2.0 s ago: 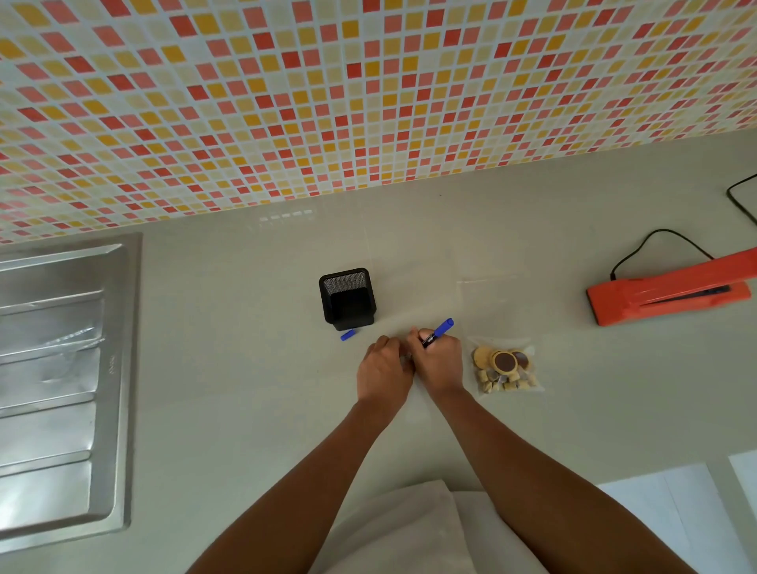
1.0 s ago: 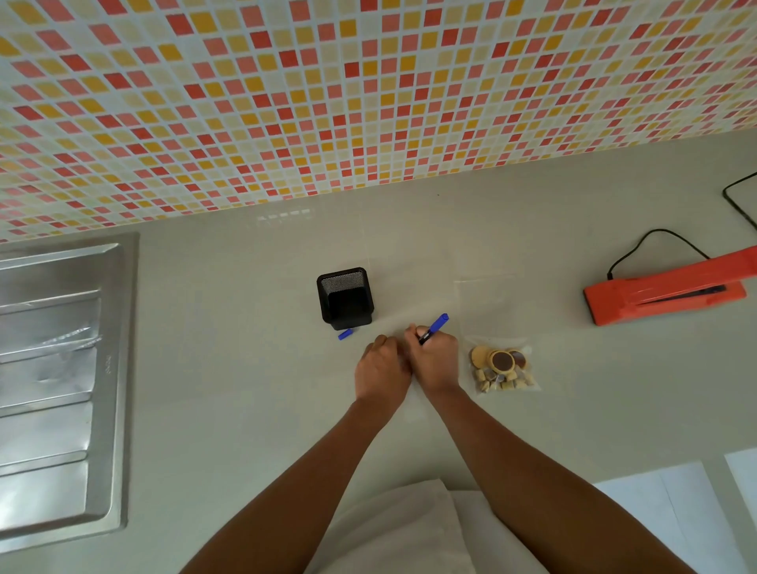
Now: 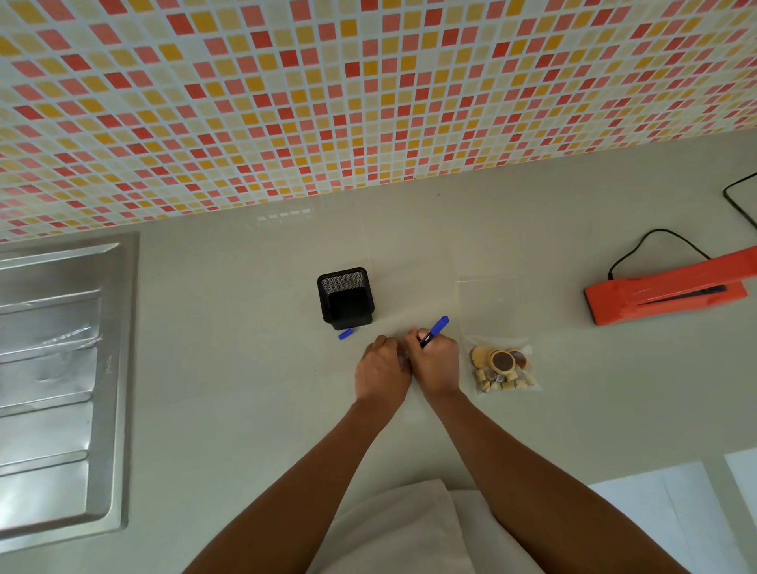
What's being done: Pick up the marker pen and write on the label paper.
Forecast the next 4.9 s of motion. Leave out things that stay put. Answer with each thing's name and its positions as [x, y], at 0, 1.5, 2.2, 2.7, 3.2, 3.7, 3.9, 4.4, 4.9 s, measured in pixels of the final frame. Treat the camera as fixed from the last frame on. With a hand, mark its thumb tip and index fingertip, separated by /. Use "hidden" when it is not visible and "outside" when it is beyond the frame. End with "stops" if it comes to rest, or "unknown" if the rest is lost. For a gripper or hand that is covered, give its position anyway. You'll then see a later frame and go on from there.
blue marker pen: [433, 333] [436, 338] [442, 346] [445, 339] [437, 330] [439, 309] [428, 302] [340, 269] [334, 294]
small blue pen cap: [347, 334] [347, 334] [347, 335] [365, 340] [393, 343] [400, 332] [391, 330] [300, 271] [323, 280]
left hand: [399, 352]/[398, 354] [404, 352]/[400, 354] [353, 340]/[350, 332] [366, 343]/[366, 340] [394, 351]/[397, 344] [401, 335]/[405, 333] [389, 332]/[395, 330] [301, 278]/[307, 269] [324, 289]/[323, 286]
right hand: [413, 332]/[418, 358] [415, 335]/[422, 357] [417, 332]/[413, 353] [419, 323]/[408, 343] [418, 311]/[405, 332] [420, 300]/[416, 326] [407, 307]/[412, 325] [374, 248]/[384, 244] [369, 303]/[362, 298]

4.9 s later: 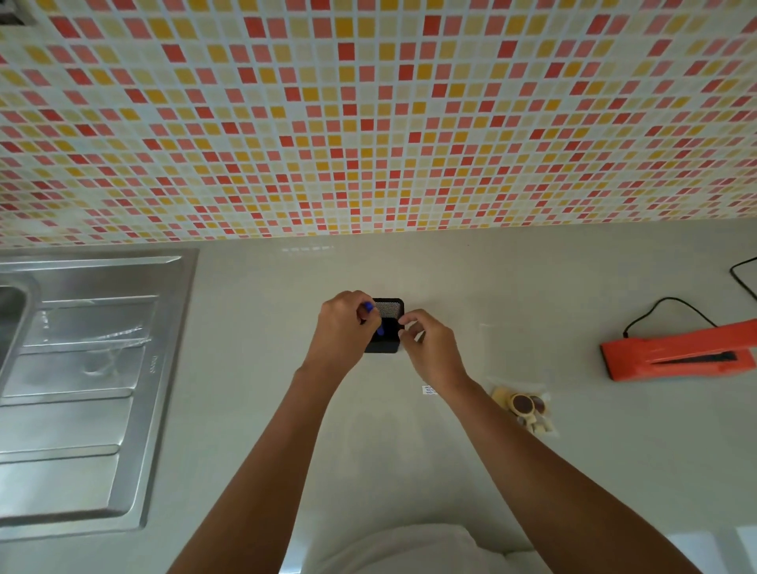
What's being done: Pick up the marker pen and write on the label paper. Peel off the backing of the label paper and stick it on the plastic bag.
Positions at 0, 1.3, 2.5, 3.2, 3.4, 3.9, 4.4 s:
white sticker label: [431, 389] [432, 395] [647, 374] [731, 372] [713, 376] [723, 383] [675, 384]
left hand: [370, 314]/[369, 311] [403, 380]/[397, 374] [609, 371]/[620, 372] [675, 371]/[691, 356] [665, 376]/[681, 355] [674, 384]/[686, 363] [630, 371]/[641, 368]
right hand: [405, 333]/[400, 327] [437, 393]/[431, 395] [635, 372]/[636, 370] [701, 373]/[699, 364] [692, 386]/[695, 365] [700, 389]/[705, 368] [654, 391]/[656, 372]

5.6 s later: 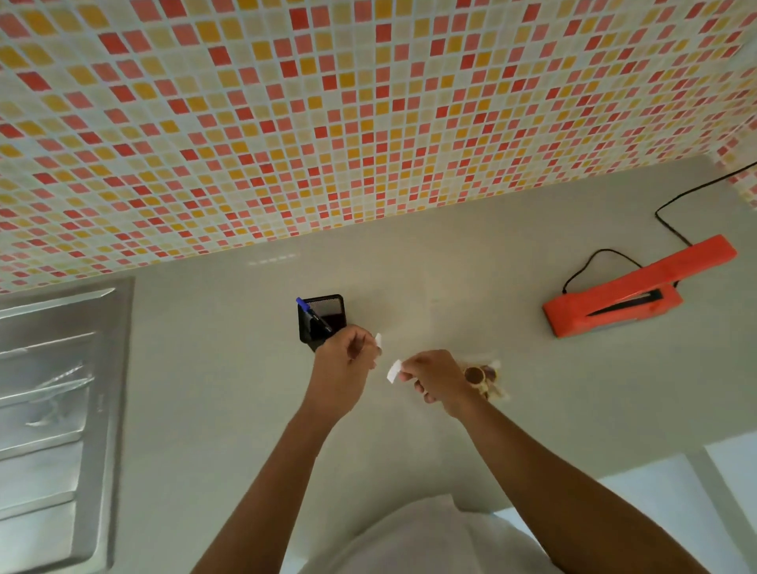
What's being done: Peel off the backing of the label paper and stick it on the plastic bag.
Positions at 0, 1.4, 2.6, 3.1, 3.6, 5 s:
white sticker label: [378, 341] [489, 351] [470, 349] stops
left hand: [369, 346]/[373, 353] [474, 359]/[480, 359] [457, 352]/[462, 350] [458, 349]/[463, 349] [461, 345]/[460, 348] [455, 350]/[449, 351]
right hand: [407, 369]/[403, 378] [495, 353]/[486, 348] [476, 351]/[475, 346] [475, 349]/[474, 346] [474, 350]/[476, 347] [481, 350]/[485, 342]

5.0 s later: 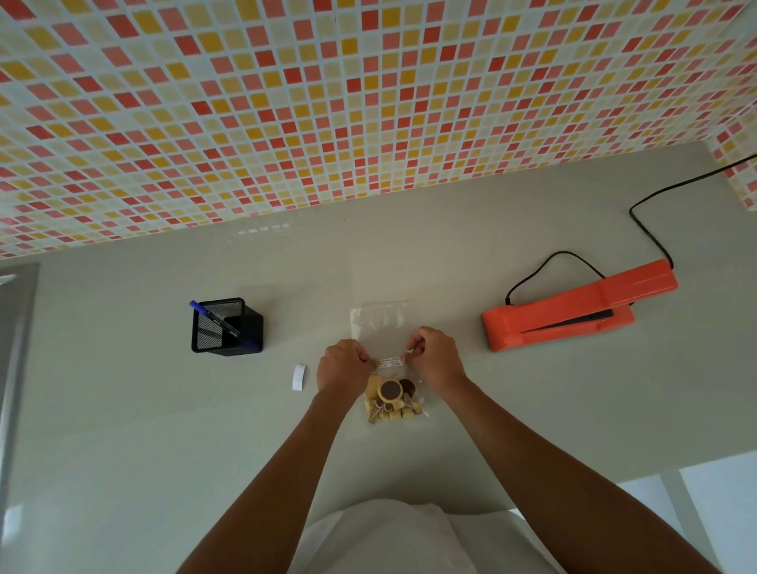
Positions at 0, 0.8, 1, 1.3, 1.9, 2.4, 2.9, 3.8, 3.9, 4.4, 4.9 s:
white sticker label: [392, 361] [390, 362] [391, 363] [390, 363] [393, 363] [386, 324] [370, 283] stops
clear plastic bag of biscuits: [390, 385] [390, 385] [390, 385] [390, 385] [394, 386] [388, 346] [372, 303] stops
orange heat sealer: [559, 316] [559, 316] [559, 316] [559, 316] [559, 316] [559, 316] [559, 316] [559, 316] [559, 316] [563, 306] [537, 249]
left hand: [375, 360]/[368, 361] [369, 361]/[361, 363] [386, 357]/[361, 361] [374, 357]/[364, 360] [364, 379]/[357, 381] [353, 354]/[355, 347] [339, 313]/[345, 309] [479, 322]/[483, 340] [488, 319]/[484, 328] [509, 303]/[495, 308] [488, 239]/[471, 254]
right hand: [405, 361]/[410, 353] [403, 364]/[406, 353] [395, 357]/[408, 353] [404, 359]/[407, 355] [419, 379]/[425, 368] [417, 345]/[416, 334] [400, 296]/[400, 288] [563, 383]/[562, 374] [593, 379]/[599, 364] [616, 343]/[604, 308] [590, 269]/[576, 251]

